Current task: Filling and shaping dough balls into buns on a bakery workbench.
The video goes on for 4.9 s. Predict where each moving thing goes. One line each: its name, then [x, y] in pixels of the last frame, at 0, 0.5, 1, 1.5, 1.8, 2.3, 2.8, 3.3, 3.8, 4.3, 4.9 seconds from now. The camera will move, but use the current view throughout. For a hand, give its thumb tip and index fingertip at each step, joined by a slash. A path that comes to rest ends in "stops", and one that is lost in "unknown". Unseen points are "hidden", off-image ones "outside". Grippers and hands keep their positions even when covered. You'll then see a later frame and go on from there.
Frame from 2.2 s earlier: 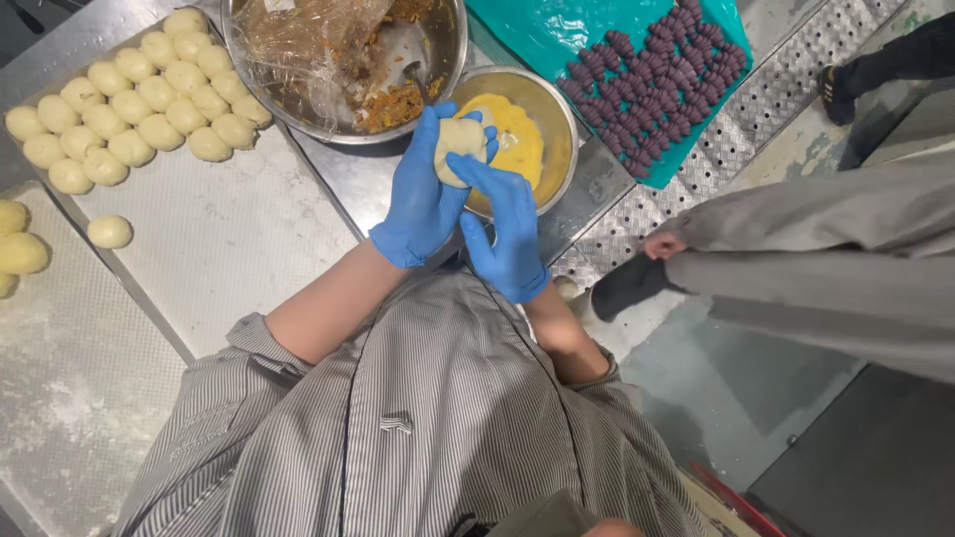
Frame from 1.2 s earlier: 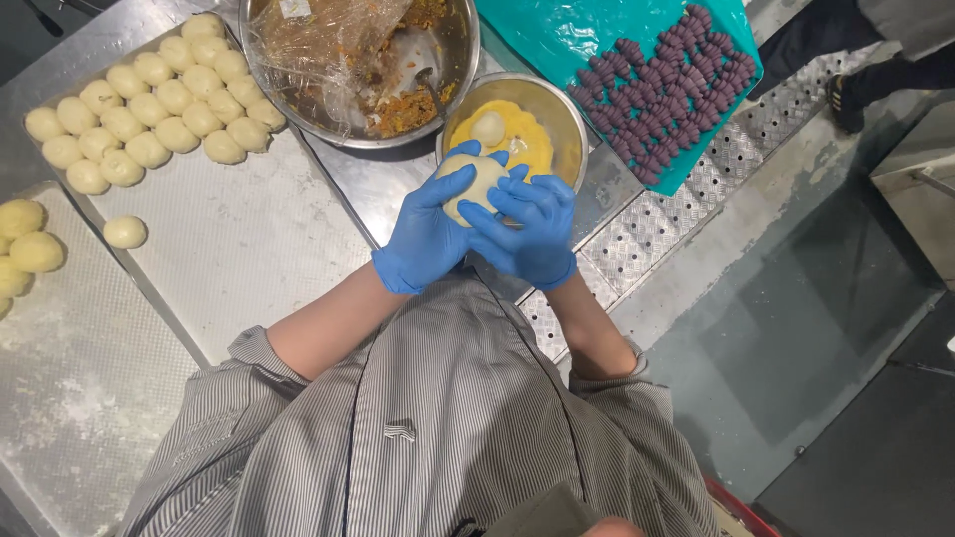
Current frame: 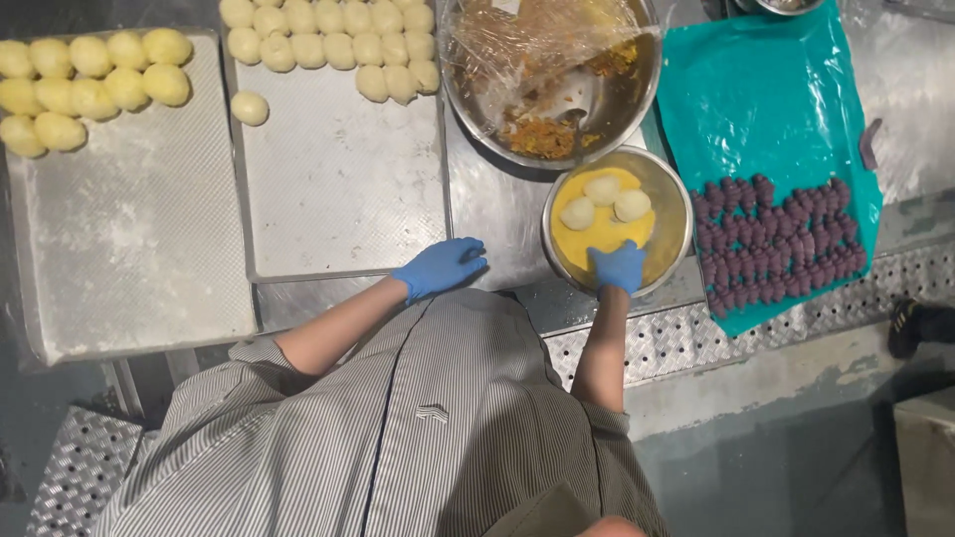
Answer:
pale dough ball: [373, 84] [373, 84] [360, 96] [472, 232] [498, 233] [500, 235] [502, 229] [508, 224] [512, 224] [519, 229] [512, 226]
left hand: [484, 264]/[480, 246] [381, 134]/[369, 130] [377, 87]/[357, 82] [464, 240]/[467, 204] [485, 234]/[483, 216] [481, 262]/[489, 230] [475, 254]/[501, 220] [479, 253]/[496, 215] [479, 259]/[492, 232] [481, 241]/[496, 210] [484, 235]/[498, 200]
right hand: [596, 241]/[628, 233] [602, 255]/[621, 238] [611, 275]/[611, 259] [494, 256]/[497, 233] [494, 232]/[520, 213] [491, 264]/[497, 236] [505, 256]/[503, 218] [501, 253]/[503, 211] [496, 267]/[493, 229] [506, 253]/[497, 221] [494, 238]/[504, 206]

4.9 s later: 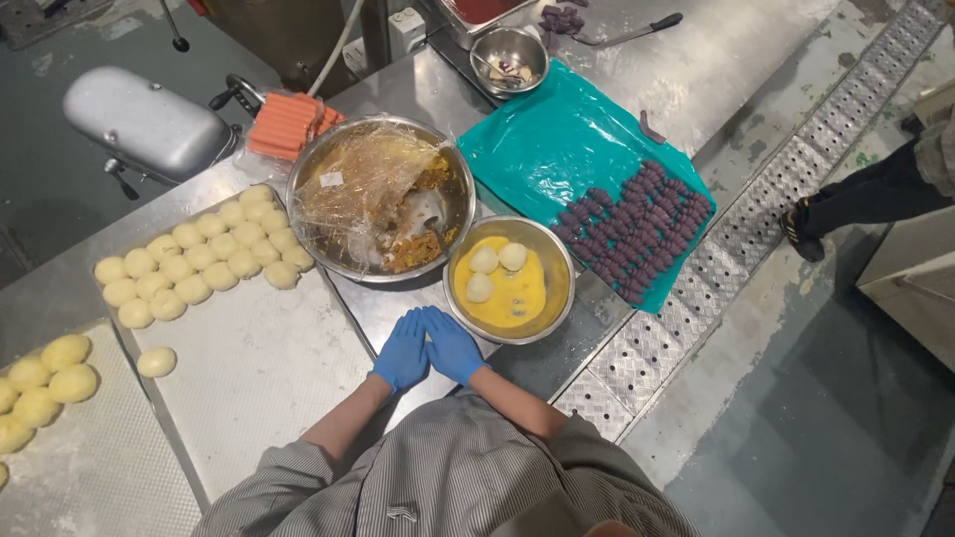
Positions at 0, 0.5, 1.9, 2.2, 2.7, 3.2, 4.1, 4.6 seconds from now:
pale dough ball: [425, 328] [427, 331] [416, 331] [419, 334] [421, 333] [417, 363] [420, 319] [398, 313]
left hand: [423, 350]/[419, 315] [422, 375]/[409, 337] [412, 371]/[400, 334] [423, 393]/[415, 364] [417, 321]/[414, 312] [414, 366]/[409, 361] [413, 333]/[423, 306] [382, 329]/[400, 296]
right hand: [430, 347]/[425, 317] [438, 375]/[439, 334] [420, 364]/[423, 320] [430, 401]/[425, 358] [440, 362]/[442, 351] [416, 369]/[417, 357] [417, 307]/[422, 305] [477, 220]/[477, 200]

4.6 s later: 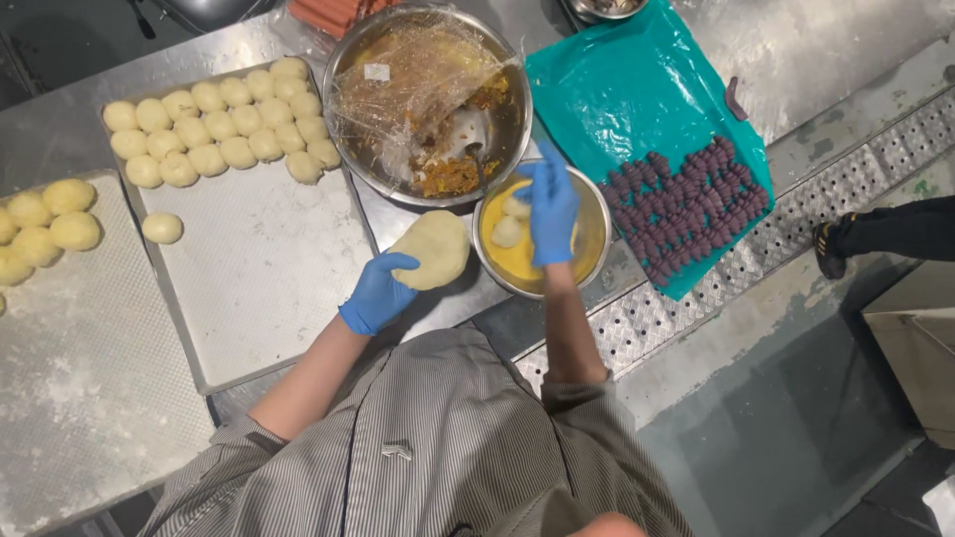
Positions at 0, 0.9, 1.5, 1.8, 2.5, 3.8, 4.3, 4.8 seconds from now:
pale dough ball: [431, 249] [403, 249] [386, 244] [384, 249] [400, 213] [342, 172] [328, 185] [398, 160]
metal spoon: [476, 157] [479, 158] [453, 164] [439, 182] [469, 183] [423, 186] [446, 205] [420, 158]
portion of orange-brown filling: hidden hidden hidden hidden hidden [337, 172] [324, 187] [398, 160]
left hand: [412, 263]/[436, 231] [383, 263]/[403, 238] [379, 265]/[382, 241] [379, 268]/[383, 240] [377, 207]/[401, 189] [310, 183]/[327, 146] [296, 196]/[318, 161] [369, 161]/[386, 127]
right hand: [537, 166]/[541, 143] [497, 148]/[508, 146] [473, 160]/[475, 165] [455, 184]/[460, 185] [485, 179]/[486, 177] [432, 183]/[434, 184] [461, 208]/[461, 202] [458, 193]/[453, 172]

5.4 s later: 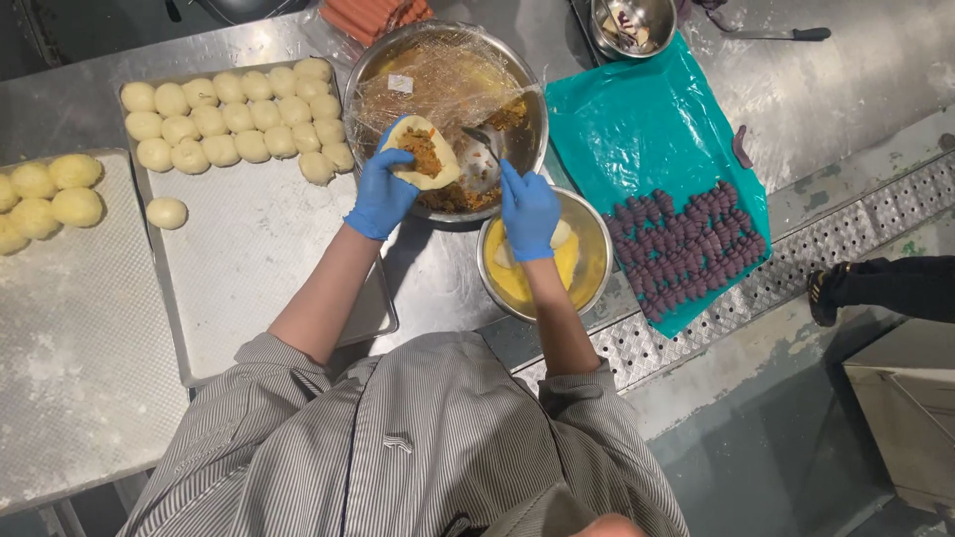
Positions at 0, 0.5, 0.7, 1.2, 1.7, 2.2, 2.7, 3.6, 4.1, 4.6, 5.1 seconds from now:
pale dough ball: [421, 152] [424, 156] [431, 164] [453, 182] [467, 194] [476, 215] [478, 234] [510, 219] [512, 229] [524, 228] [520, 234]
metal spoon: [483, 142] [491, 166] [487, 164] [495, 161] stops
portion of orange-brown filling: [419, 151] [423, 152] [428, 157] [449, 174] [463, 191] [474, 221] [485, 220] [504, 220] hidden hidden hidden
left hand: [407, 157]/[414, 119] [426, 166]/[419, 118] [435, 176]/[427, 125] [459, 189]/[453, 143] [470, 190]/[474, 153] [469, 208]/[485, 156] [479, 224]/[480, 168] [491, 222]/[490, 211] [497, 236]/[514, 211] [519, 236]/[533, 202] [534, 229]/[543, 181]
right hand: [503, 179]/[503, 161] [507, 178]/[503, 170] [493, 169]/[495, 154] [487, 189]/[485, 177] [498, 192]/[497, 167] [498, 215]/[491, 194] [500, 239]/[486, 224] [530, 227]/[540, 193] [526, 238]/[523, 225] [531, 232]/[541, 226] [528, 239]/[534, 216]

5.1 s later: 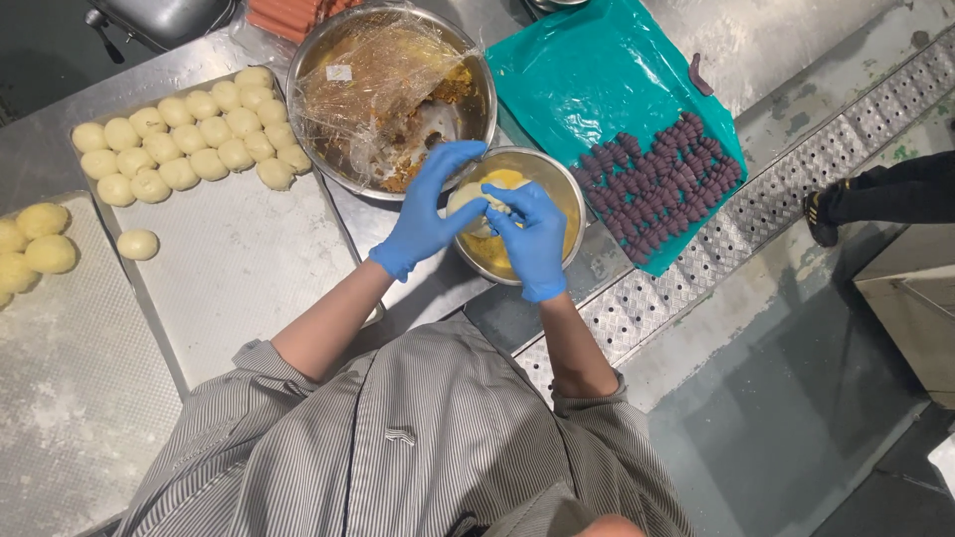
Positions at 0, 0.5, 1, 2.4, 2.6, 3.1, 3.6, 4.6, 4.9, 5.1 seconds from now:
pale dough ball: [475, 207] [466, 225] [461, 213] [462, 183] [457, 186] [456, 205] [532, 219] hidden hidden hidden
left hand: [484, 199]/[481, 149] [473, 180]/[499, 190] [456, 167]/[481, 182] [456, 160]/[472, 151] [441, 154]/[457, 152] [428, 182]/[460, 173] [417, 180]/[441, 166] [309, 156]/[325, 150] [282, 250]/[294, 240] [252, 264]/[253, 258]
right hand: [487, 212]/[489, 189] [473, 241]/[470, 206] [469, 224]/[463, 197] [474, 215]/[467, 199] [458, 229]/[459, 201] [418, 256]/[439, 210] [545, 223]/[544, 204] [547, 219]/[541, 201] [515, 246]/[506, 232] [492, 243]/[480, 230]

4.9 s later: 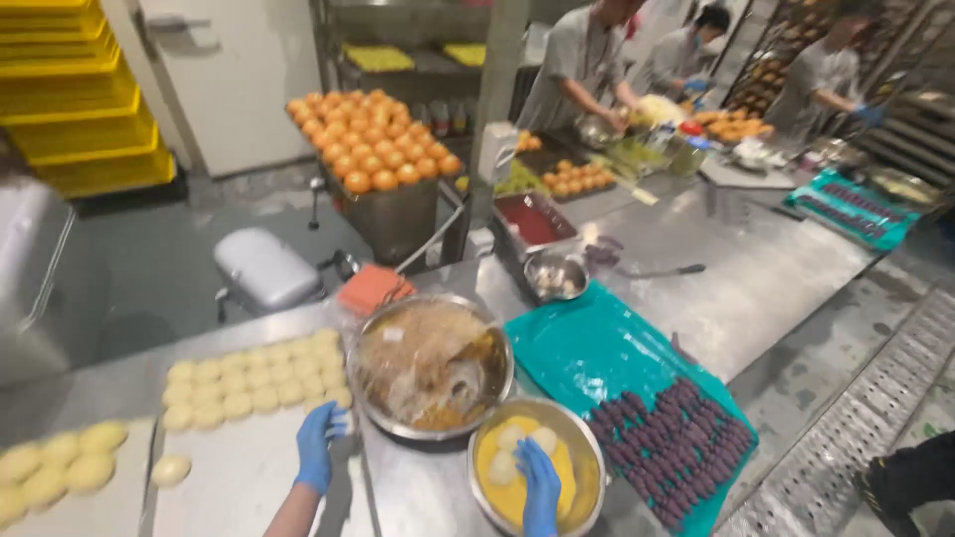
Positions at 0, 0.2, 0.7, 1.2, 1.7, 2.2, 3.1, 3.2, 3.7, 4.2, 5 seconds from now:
pale dough ball: [207, 415] [207, 415] [207, 415] [207, 415] [324, 319] [345, 320] [492, 432] [495, 430] [498, 425] [494, 426] [499, 419]
left hand: [325, 409]/[337, 402] [291, 417]/[293, 412] [251, 385]/[229, 386] [241, 344]/[222, 347] [308, 288]/[289, 282] [275, 337]/[265, 344] [448, 464]/[464, 431] [443, 473]/[467, 435] [448, 460]/[461, 424] [448, 453]/[462, 408] [440, 466]/[452, 432]
right hand: [537, 455]/[530, 439] [517, 445]/[507, 430] [507, 434]/[500, 420] [493, 447]/[484, 433] [477, 480]/[468, 468] [476, 486]/[474, 461] [448, 469]/[455, 440] [447, 480]/[454, 443] [463, 454]/[461, 437] [457, 447]/[467, 408] [463, 490]/[465, 442]

